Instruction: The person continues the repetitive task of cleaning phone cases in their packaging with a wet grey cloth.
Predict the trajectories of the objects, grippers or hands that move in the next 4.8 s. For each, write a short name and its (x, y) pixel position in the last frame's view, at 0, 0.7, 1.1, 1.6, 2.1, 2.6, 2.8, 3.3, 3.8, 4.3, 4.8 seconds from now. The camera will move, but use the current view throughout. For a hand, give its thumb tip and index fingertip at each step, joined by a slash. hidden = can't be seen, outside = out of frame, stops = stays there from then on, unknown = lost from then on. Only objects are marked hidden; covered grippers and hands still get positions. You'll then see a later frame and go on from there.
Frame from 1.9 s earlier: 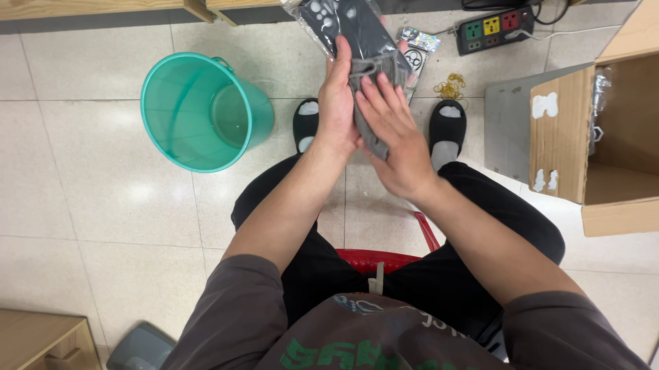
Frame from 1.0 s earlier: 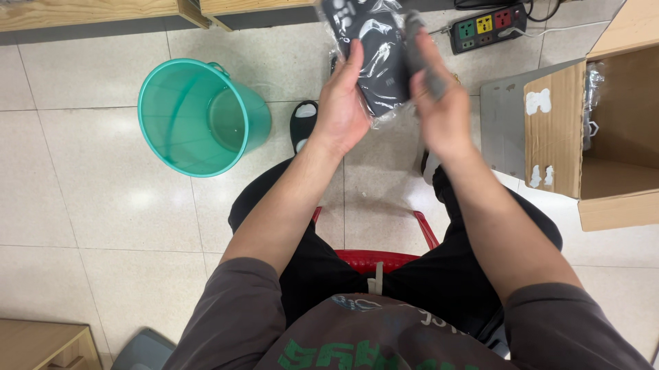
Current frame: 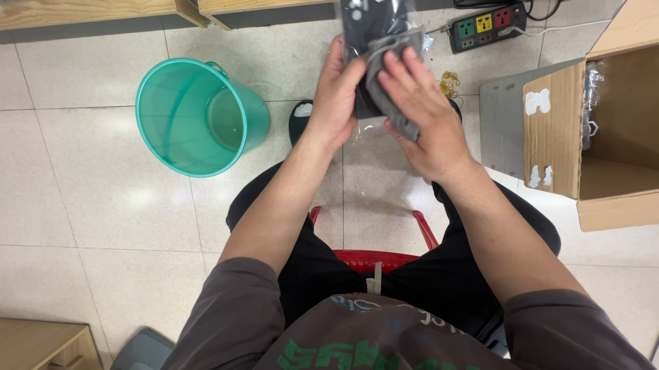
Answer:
dark phone case in clear plastic bag: (376, 51) (407, 74) (360, 55) (410, 90) (403, 94) (401, 101) (406, 84) (404, 91) (401, 115) (402, 101) (372, 84)
grey cloth: (391, 80) (470, 42) (389, 86) (442, 51) (406, 68) (424, 55) (477, 51) (483, 47) (395, 80) (540, 43) (385, 78)
left hand: (373, 61)/(371, 42) (403, 81)/(400, 60) (364, 55)/(358, 46) (419, 111)/(414, 73) (420, 104)/(413, 69) (414, 109)/(406, 77) (410, 103)/(406, 76) (408, 84)/(407, 67) (408, 114)/(417, 110) (409, 91)/(407, 72) (368, 67)/(370, 58)
right hand: (387, 122)/(385, 77) (469, 64)/(473, 30) (389, 124)/(387, 77) (426, 83)/(440, 34) (404, 102)/(410, 59) (414, 90)/(417, 47) (497, 43)/(496, 31) (470, 61)/(485, 21) (390, 114)/(387, 83) (518, 37)/(523, 20) (375, 126)/(370, 86)

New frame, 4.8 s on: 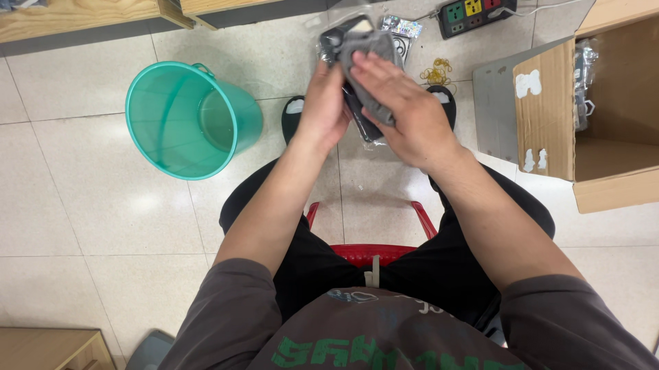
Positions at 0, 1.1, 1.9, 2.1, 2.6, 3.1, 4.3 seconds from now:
dark phone case in clear plastic bag: (358, 78) (299, 65) (338, 45) (340, 39) (327, 30) (329, 33) (362, 42)
grey cloth: (369, 72) (422, 53) (477, 23) (472, 23) (358, 86) (379, 65) (405, 47)
left hand: (353, 61)/(354, 52) (255, 28)/(331, 21) (307, 33)/(356, 25) (313, 37)/(358, 29) (332, 47)/(343, 52) (327, 45)/(354, 28) (363, 57)/(374, 42)
right hand: (362, 121)/(354, 81) (461, 54)/(445, 46) (515, 37)/(507, 15) (497, 42)/(496, 11) (352, 128)/(347, 83) (366, 104)/(369, 56) (396, 78)/(403, 27)

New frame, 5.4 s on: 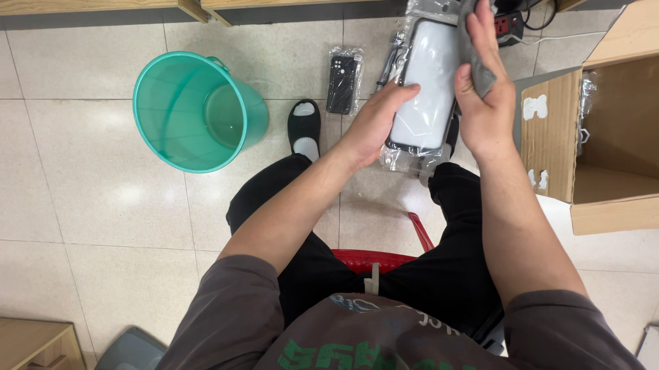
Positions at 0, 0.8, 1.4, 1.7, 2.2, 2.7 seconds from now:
dark phone case in clear plastic bag: (427, 84) (424, 84) (396, 52) (436, 102) (411, 105) (413, 108)
grey cloth: (475, 46) (443, 53) (393, 93) (458, 52) (413, 65) (413, 63)
left hand: (414, 91)/(416, 87) (407, 72)/(433, 56) (353, 52)/(410, 36) (417, 75)/(446, 59) (369, 54)/(414, 57) (391, 57)/(430, 59)
right hand: (460, 69)/(471, 24) (426, 83)/(438, 36) (382, 124)/(388, 77) (453, 72)/(457, 27) (405, 91)/(416, 47) (405, 87)/(411, 46)

